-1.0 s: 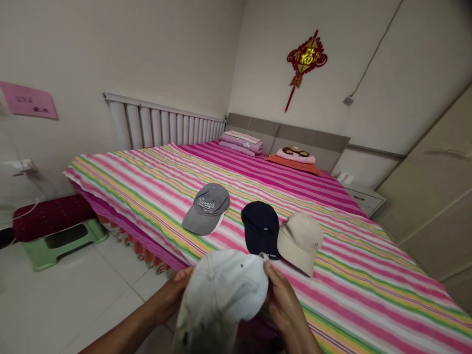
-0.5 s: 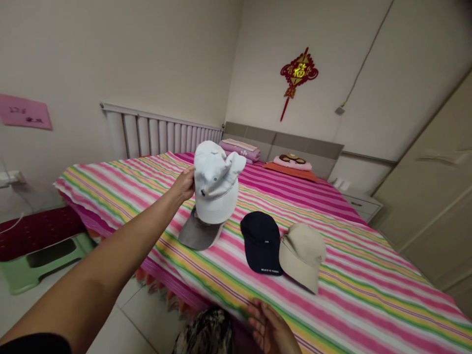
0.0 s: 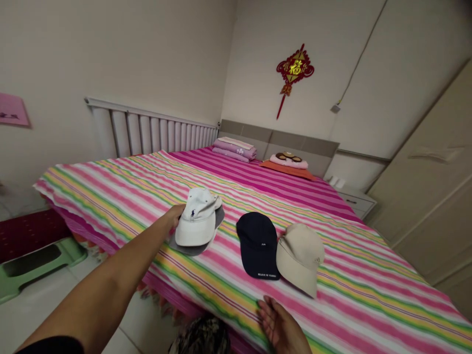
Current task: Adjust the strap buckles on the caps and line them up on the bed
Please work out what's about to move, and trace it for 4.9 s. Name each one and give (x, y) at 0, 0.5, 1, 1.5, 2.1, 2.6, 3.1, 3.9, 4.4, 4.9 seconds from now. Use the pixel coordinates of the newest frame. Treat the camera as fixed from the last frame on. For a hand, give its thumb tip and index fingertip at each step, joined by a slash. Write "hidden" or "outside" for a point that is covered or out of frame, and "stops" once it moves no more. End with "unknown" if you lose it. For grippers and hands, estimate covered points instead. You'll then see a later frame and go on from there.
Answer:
white baseball cap: (200, 209) (197, 224) (197, 224) (197, 224) (197, 224) (197, 224) (197, 224) (197, 224) (197, 224) hidden
navy baseball cap: (258, 244) (257, 241) (237, 257) outside outside outside outside (190, 306) (204, 176) (196, 221)
right hand: (268, 298)/(268, 298) (267, 267)/(270, 271) (259, 320)/(255, 306) (285, 340)/(267, 321) outside (317, 350)/outside outside (257, 285)/(249, 275) (255, 327)/(242, 326) (266, 315)/(259, 315)

